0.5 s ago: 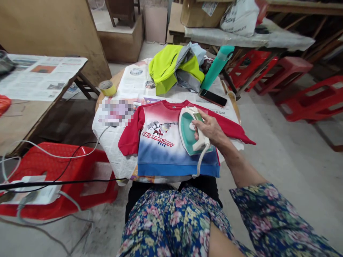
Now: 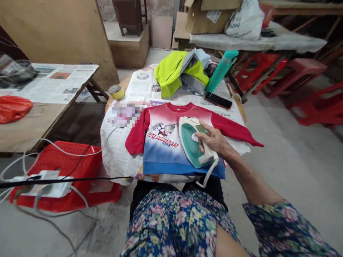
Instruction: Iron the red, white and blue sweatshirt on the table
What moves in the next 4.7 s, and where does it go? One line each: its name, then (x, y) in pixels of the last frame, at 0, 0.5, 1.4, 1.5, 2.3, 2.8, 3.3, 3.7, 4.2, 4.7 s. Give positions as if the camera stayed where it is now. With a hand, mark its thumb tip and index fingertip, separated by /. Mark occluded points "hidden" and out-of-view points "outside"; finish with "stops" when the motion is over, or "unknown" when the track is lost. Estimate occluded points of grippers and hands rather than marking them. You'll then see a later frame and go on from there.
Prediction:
green and white iron: (194, 141) (190, 118) (192, 130) (195, 139) (189, 123) (192, 132) (181, 113) (204, 133) (206, 122) (201, 150)
right hand: (193, 134)/(193, 121) (187, 115)/(189, 104) (190, 120)/(188, 110) (192, 132)/(189, 118) (186, 114)/(189, 104) (189, 124)/(188, 111) (179, 105)/(174, 103) (203, 123)/(203, 111) (205, 110)/(211, 100) (196, 143)/(197, 126)

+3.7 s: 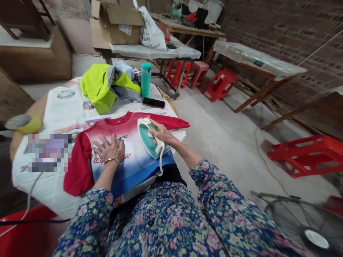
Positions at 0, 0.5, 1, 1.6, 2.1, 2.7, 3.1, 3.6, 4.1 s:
green and white iron: (151, 138) (151, 127) (153, 155) (135, 131) (126, 128) (149, 146) (140, 134) (144, 160) (153, 142)
left hand: (121, 141)/(112, 135) (120, 141)/(105, 138) (119, 141)/(104, 138) (115, 143)/(107, 139) (112, 144)/(106, 139) (132, 157)/(134, 147) (138, 165)/(128, 153) (125, 170)/(122, 159) (136, 164)/(128, 154)
right hand: (147, 131)/(144, 119) (145, 119)/(147, 108) (146, 151)/(144, 135) (124, 127)/(123, 116) (117, 119)/(118, 109) (143, 142)/(142, 128) (132, 126)/(132, 114) (136, 160)/(130, 142) (146, 133)/(150, 123)

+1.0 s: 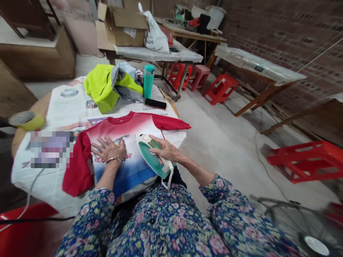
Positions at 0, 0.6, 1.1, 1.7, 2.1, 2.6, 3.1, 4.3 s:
green and white iron: (154, 155) (136, 131) (128, 128) (150, 146) (141, 134) (145, 160) (154, 143) (151, 138)
left hand: (120, 140)/(105, 137) (116, 142)/(108, 138) (113, 143)/(107, 138) (132, 157)/(135, 148) (138, 165)/(129, 153) (125, 170)/(123, 158) (136, 164)/(129, 154) (133, 163)/(127, 155)
right hand: (147, 151)/(145, 135) (125, 127)/(125, 116) (119, 119)/(120, 109) (144, 142)/(143, 128) (133, 126)/(134, 114) (137, 160)/(131, 141) (148, 133)/(152, 124) (144, 129)/(147, 118)

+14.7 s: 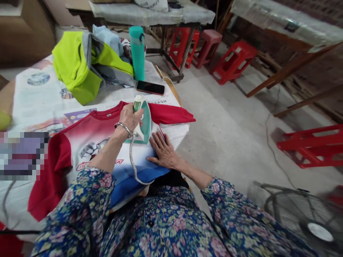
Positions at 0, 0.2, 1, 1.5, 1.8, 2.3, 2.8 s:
green and white iron: (139, 121) (125, 117) (141, 165) (146, 171) (123, 149) (143, 148) (142, 148)
left hand: (139, 112)/(139, 112) (124, 109)/(125, 109) (147, 161)/(140, 162) (152, 169)/(145, 168) (127, 139)/(121, 147) (144, 128)/(144, 138) (121, 165)/(116, 154)
right hand: (144, 160)/(147, 139) (144, 159)/(146, 138) (157, 127)/(147, 122) (158, 125)/(145, 122) (158, 126)/(146, 121) (145, 122)/(146, 129) (137, 149)/(132, 125)

